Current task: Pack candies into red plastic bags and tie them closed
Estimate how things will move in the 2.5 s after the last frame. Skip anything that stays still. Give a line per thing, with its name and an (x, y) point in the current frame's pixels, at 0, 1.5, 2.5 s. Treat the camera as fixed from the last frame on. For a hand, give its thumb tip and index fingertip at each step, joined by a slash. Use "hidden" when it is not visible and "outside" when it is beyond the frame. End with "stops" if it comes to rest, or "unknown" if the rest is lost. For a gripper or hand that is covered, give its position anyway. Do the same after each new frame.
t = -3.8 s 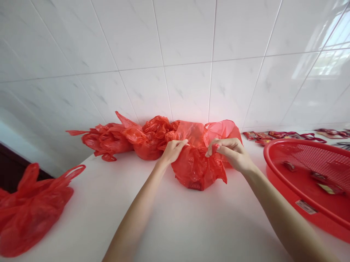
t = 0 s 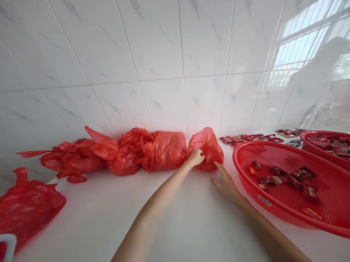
crumpled empty red plastic bag: (207, 156) hidden (196, 171)
right hand: (211, 177)/(210, 161) (219, 165)/(217, 172) (215, 169)/(213, 174)

